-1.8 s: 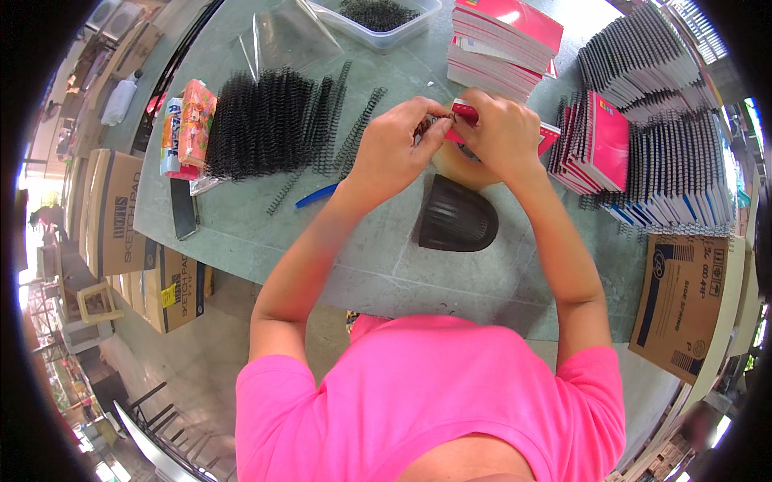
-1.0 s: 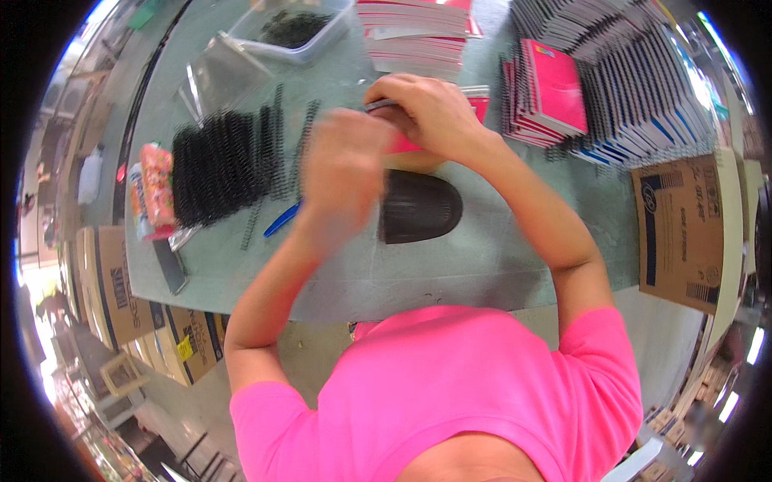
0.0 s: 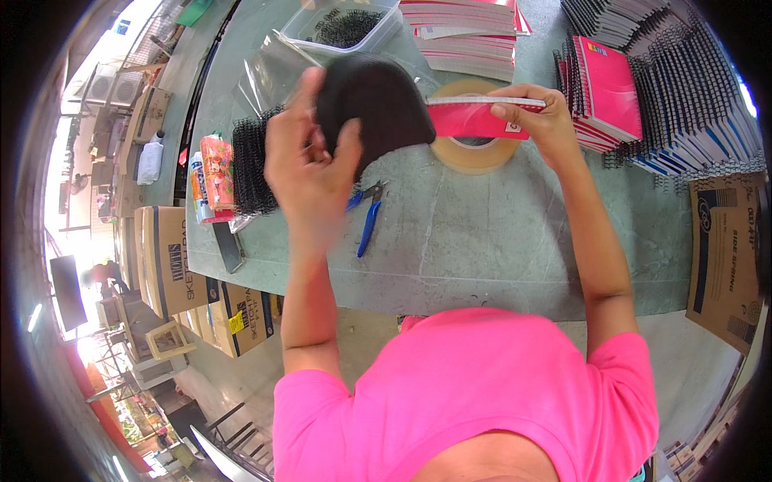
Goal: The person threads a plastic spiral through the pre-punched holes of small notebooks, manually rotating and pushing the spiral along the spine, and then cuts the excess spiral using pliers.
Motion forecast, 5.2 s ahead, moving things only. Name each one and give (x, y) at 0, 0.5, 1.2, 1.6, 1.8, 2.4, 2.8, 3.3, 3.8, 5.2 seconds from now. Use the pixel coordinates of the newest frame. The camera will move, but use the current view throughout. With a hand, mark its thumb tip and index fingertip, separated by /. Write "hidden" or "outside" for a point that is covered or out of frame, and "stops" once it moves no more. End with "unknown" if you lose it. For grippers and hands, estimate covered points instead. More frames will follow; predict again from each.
small pink notebook: (480, 118) (477, 122) (478, 125) (476, 136) (478, 125) (479, 128) (481, 128) (478, 126) (489, 133) (466, 124)
black rubber pad: (374, 108) (408, 125) (470, 212) (473, 225) (473, 225) (473, 225) (473, 225) (439, 166) (437, 127) (477, 216)
black plastic spiral: hidden hidden (408, 117) (440, 126) (433, 122) (432, 116) (389, 124) (417, 114) hidden (451, 113)
left hand: (404, 160)/(396, 120) (417, 134)/(421, 105) (459, 179)/(474, 156) (434, 136)/(430, 119) (443, 133)/(437, 110) (444, 123)/(435, 116) (478, 173)/(460, 151) (431, 159)/(426, 129) (439, 126)/(442, 99) (505, 126)/(508, 102)
right hand: (490, 111)/(486, 98) (485, 119)/(481, 106) (487, 122)/(483, 105) (486, 139)/(477, 118) (488, 134)/(477, 115) (486, 134)/(477, 115) (488, 133)/(478, 116) (486, 119)/(479, 113) (508, 113)/(484, 120) (498, 131)/(495, 119)

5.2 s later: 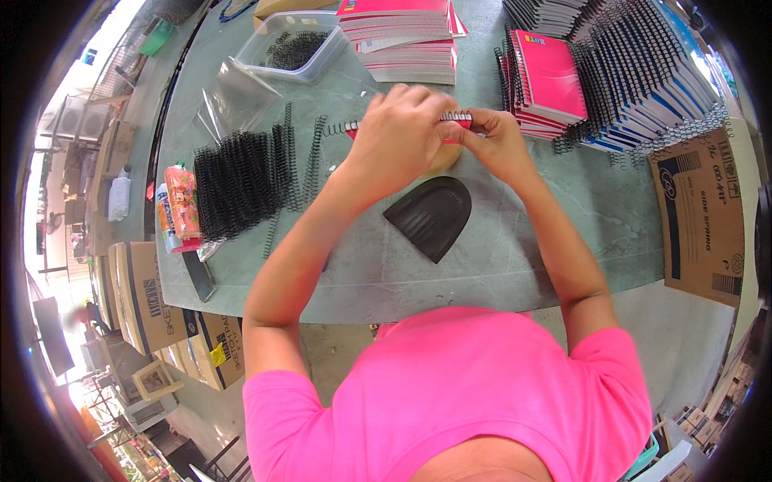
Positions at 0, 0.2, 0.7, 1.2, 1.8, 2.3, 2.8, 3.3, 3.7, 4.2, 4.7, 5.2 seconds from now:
small pink notebook: (410, 130) (405, 133) (405, 133) (403, 134) (552, 70) (555, 68) (550, 74) stops
small pink notebook: (396, 6) (396, 6) (396, 6) (396, 6) (396, 6) outside (451, 110) (407, 121) (405, 119) (406, 123) (409, 121) (415, 116)
black rubber pad: (431, 217) (431, 217) (431, 217) (431, 217) (431, 217) (431, 217) (431, 217) (431, 217) (431, 217) (431, 217) (431, 217) (359, 150)
black plastic spiral: (396, 122) (393, 118) (390, 119) (386, 116) (524, 68) stops
black plastic spiral: (314, 160) (314, 160) (314, 160) (314, 160) (314, 160) (311, 146) (309, 137) (308, 131) (320, 139) (333, 129) (310, 123) hidden
left hand: (446, 126)/(447, 103) (460, 131)/(466, 112) (460, 138)/(466, 118) (458, 141)/(467, 121) (419, 91)/(410, 74) (383, 14)/outside (366, 128)/(362, 126) (308, 143)/(302, 136) (350, 136)/(344, 128) (353, 130)/(341, 126) (389, 163)/(374, 152) (336, 144)/(329, 103)
right hand: (443, 133)/(440, 122) (452, 132)/(447, 122) (457, 137)/(453, 127) (454, 142)/(453, 132) (541, 109)/(545, 85) (536, 106)/(544, 87) (470, 93)/(464, 79) (402, 115)/(397, 110) (379, 116)/(373, 106) (379, 120)/(376, 114) (379, 121)/(372, 103) (431, 114)/(427, 102)

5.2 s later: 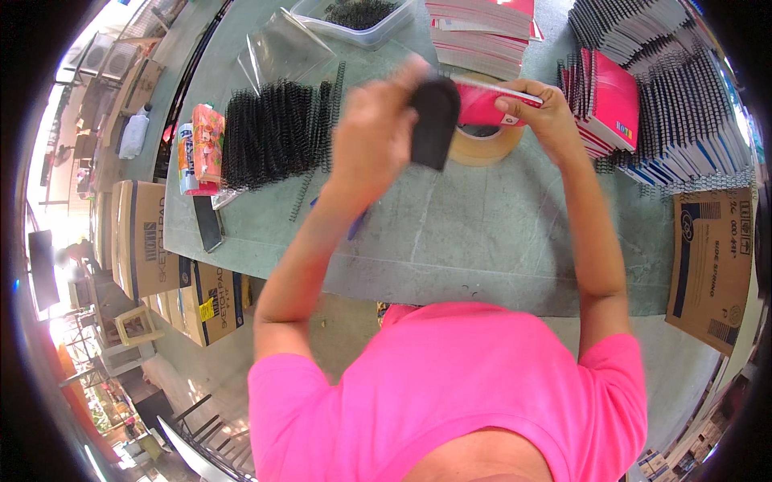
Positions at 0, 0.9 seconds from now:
small pink notebook: (485, 104) (501, 112)
black rubber pad: (431, 120) (473, 114)
left hand: (403, 110)/(410, 66) (456, 93)/(478, 69)

